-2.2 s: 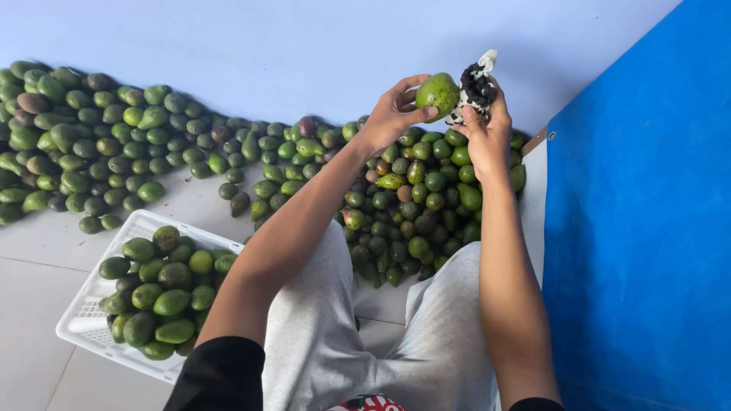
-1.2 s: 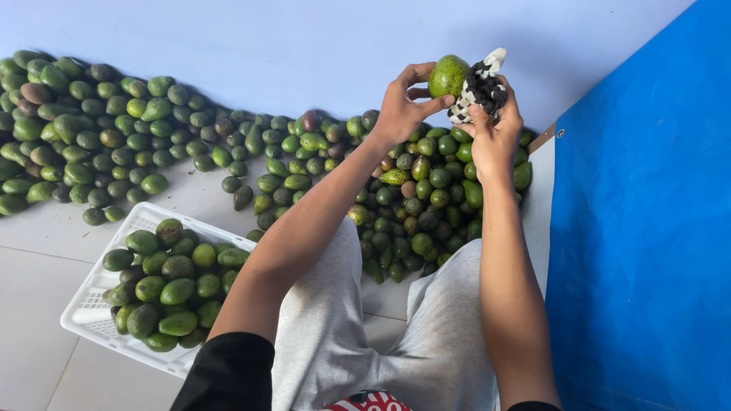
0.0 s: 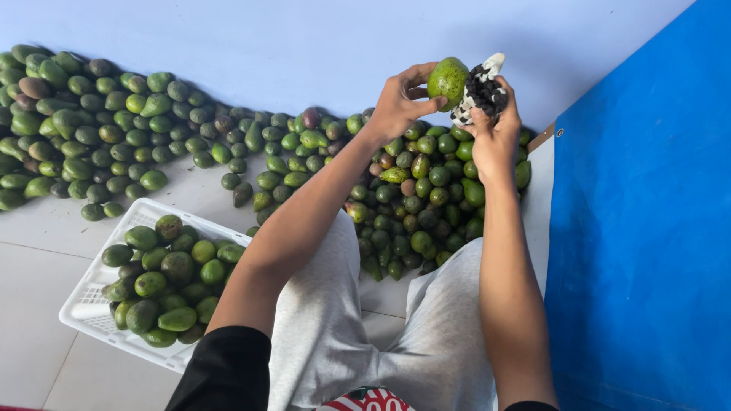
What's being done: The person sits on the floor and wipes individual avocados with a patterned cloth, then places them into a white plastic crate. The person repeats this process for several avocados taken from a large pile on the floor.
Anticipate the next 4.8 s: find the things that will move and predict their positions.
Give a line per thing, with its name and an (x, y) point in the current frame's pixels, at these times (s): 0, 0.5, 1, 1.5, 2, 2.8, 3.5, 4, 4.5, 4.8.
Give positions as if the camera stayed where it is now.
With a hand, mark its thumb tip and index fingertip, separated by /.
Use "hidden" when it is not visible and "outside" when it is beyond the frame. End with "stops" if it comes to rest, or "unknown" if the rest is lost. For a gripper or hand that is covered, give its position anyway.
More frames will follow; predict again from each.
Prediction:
black and white checkered cloth: (482, 91) (488, 90) (495, 89) (492, 91) (474, 100) (480, 101) (454, 100) (457, 96) (473, 97) (458, 105)
speckled green avocado: (449, 83) (448, 101) (457, 114) (453, 84) (449, 68) (450, 79) (433, 94) (446, 115) (454, 134) (439, 96)
left hand: (448, 99)/(445, 66) (439, 116)/(449, 83) (451, 132)/(462, 91) (457, 103)/(441, 75) (459, 89)/(430, 65) (459, 101)/(435, 75) (439, 113)/(433, 74) (442, 133)/(443, 95) (442, 156)/(453, 116) (457, 117)/(440, 82)
right hand: (474, 106)/(495, 77) (476, 108)/(494, 79) (485, 103)/(501, 76) (483, 106)/(503, 78) (467, 111)/(481, 91) (473, 109)/(482, 99) (459, 118)/(465, 84) (463, 115)/(465, 78) (487, 120)/(482, 82) (475, 130)/(467, 88)

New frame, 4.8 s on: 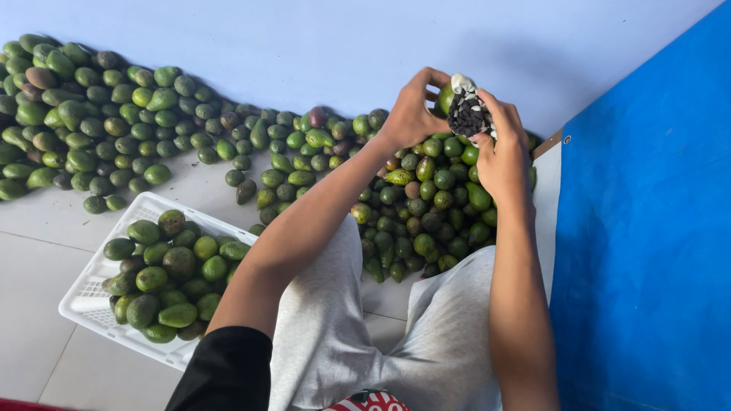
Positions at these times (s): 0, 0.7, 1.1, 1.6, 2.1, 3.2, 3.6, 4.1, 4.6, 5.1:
black and white checkered cloth: (468, 110) (514, 101) (517, 97) (502, 95) (499, 94) (507, 91) (507, 88) (505, 80) (497, 88) (493, 95)
speckled green avocado: (449, 99) (481, 93) (478, 107) (466, 90) (465, 81) (472, 75) (473, 71) (469, 67) (465, 60) (459, 68)
left hand: (466, 121)/(450, 86) (456, 98)/(465, 84) (470, 125)/(472, 91) (463, 110)/(455, 77) (468, 100)/(454, 63) (477, 96)/(462, 58) (478, 92)/(460, 52) (473, 88)/(456, 48) (473, 82)/(450, 49) (467, 83)/(447, 65)
right hand: (484, 135)/(479, 93) (507, 111)/(523, 90) (509, 109)/(521, 90) (496, 114)/(520, 78) (490, 111)/(511, 81) (492, 103)/(520, 80) (494, 100)/(521, 76) (493, 93)/(517, 66) (479, 100)/(508, 75) (490, 98)/(494, 91)

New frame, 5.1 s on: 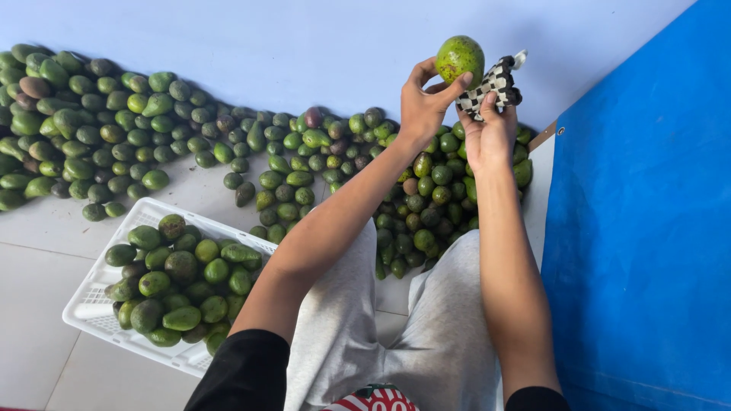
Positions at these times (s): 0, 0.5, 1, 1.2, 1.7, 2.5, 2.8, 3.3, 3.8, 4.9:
black and white checkered cloth: (492, 88) (498, 102) (470, 101) (485, 99) (473, 102) (498, 108) (496, 107) (501, 108) (523, 100) (594, 107)
speckled green avocado: (459, 62) (460, 116) (450, 99) (461, 105) (453, 60) (245, 230) (169, 295) hidden hidden hidden
left hand: (467, 77)/(447, 59) (451, 130)/(463, 94) (465, 117)/(454, 87) (460, 127)/(456, 88) (450, 75)/(448, 61) (229, 228)/(237, 217) (174, 314)/(175, 268) (192, 222)/(195, 223) (367, 119)/(365, 127) (471, 152)/(484, 140)
right hand: (490, 91)/(493, 83) (498, 104)/(500, 93) (487, 124)/(476, 90) (496, 122)/(495, 86) (488, 125)/(483, 85) (493, 123)/(504, 94) (493, 122)/(502, 93) (495, 124)/(506, 95) (513, 114)/(535, 87) (583, 114)/(618, 89)

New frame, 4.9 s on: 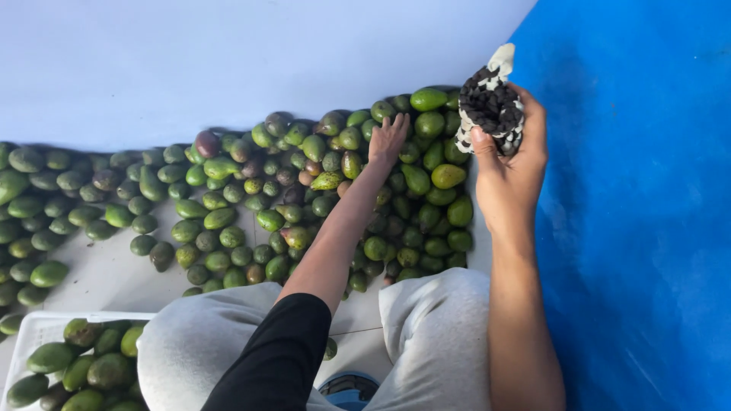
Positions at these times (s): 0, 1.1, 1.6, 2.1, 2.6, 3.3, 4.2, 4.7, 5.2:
black and white checkered cloth: (491, 108) (426, 101) (369, 81) (367, 94) (368, 101) (376, 100) (378, 116) (366, 114) (375, 103)
smooth bright green avocado: (429, 99) (346, 87) (333, 141) (318, 114) (321, 113) (321, 118) (325, 157) (305, 114) (312, 116)
left hand: (396, 134)/(406, 116) (341, 113)/(338, 54) (335, 167)/(327, 114) (332, 139)/(303, 97) (337, 137)/(293, 100) (338, 144)/(296, 102) (321, 192)/(319, 129) (312, 141)/(286, 96) (321, 146)/(296, 105)
right hand: (480, 120)/(515, 81) (421, 119)/(436, 84) (371, 99)/(360, 81) (368, 114)/(375, 79) (369, 119)/(379, 88) (373, 116)/(393, 87) (377, 134)/(372, 113) (368, 127)/(367, 107) (366, 117)/(374, 104)

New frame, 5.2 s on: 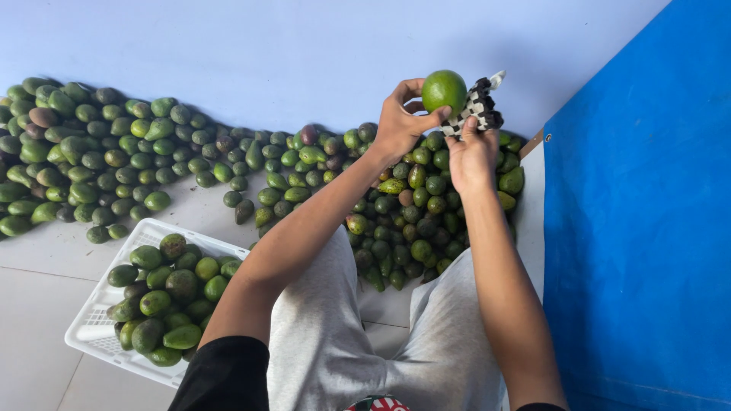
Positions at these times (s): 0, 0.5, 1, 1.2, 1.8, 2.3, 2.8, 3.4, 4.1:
black and white checkered cloth: (476, 107) (452, 115) (468, 114) (443, 116) (479, 106) (489, 103) (460, 109) (464, 103) (478, 105)
smooth bright green avocado: (443, 94) (440, 142) (436, 122) (443, 140) (446, 101) (453, 115) (435, 104) (433, 96) (439, 112)
left hand: (448, 110)/(433, 86) (432, 161)/(441, 126) (436, 137)/(432, 105) (436, 159)/(435, 128) (445, 111)/(434, 93) (444, 127)/(436, 91) (439, 121)/(428, 92) (445, 112)/(418, 92) (443, 129)/(429, 100)
right hand: (467, 116)/(475, 108) (462, 131)/(460, 102) (479, 128)/(474, 97) (464, 132)/(448, 101) (477, 115)/(492, 93) (483, 114)/(494, 94) (459, 122)/(471, 96) (461, 113)/(478, 90) (470, 113)/(480, 95)

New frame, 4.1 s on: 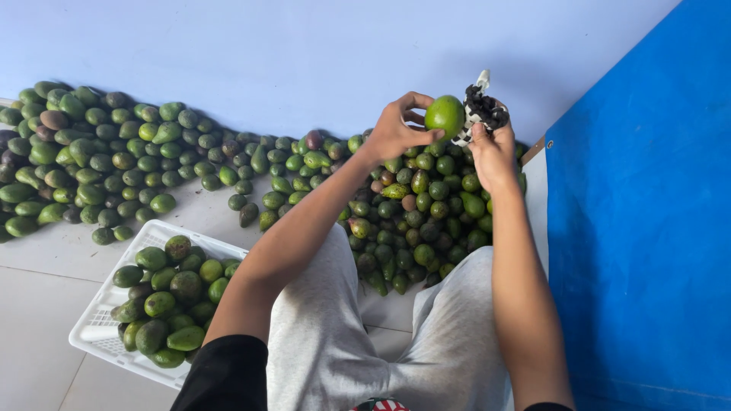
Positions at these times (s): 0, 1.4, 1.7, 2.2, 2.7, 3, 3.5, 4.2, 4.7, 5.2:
black and white checkered cloth: (482, 111) (475, 116) (439, 117) (453, 116) (451, 126) (469, 130) (472, 126) (480, 127) (508, 125) (511, 120)
smooth bright green avocado: (444, 118) (443, 136) (438, 135) (448, 140) (436, 96) (357, 85) (231, 246) (175, 358) hidden hidden
left hand: (448, 134)/(434, 106) (442, 151)/(438, 120) (435, 151)/(428, 118) (445, 158)/(438, 125) (427, 105)/(430, 101) (330, 56)/(354, 63) (216, 244)/(225, 227) (182, 244)/(196, 237) (432, 179)/(428, 182) (465, 210)/(472, 198)
right hand: (473, 119)/(483, 102) (472, 124)/(477, 108) (453, 133)/(443, 105) (471, 132)/(458, 102) (475, 133)/(455, 105) (487, 149)/(477, 115) (480, 143)/(479, 112) (487, 143)/(489, 113) (515, 148)/(520, 113) (509, 139)/(522, 105)

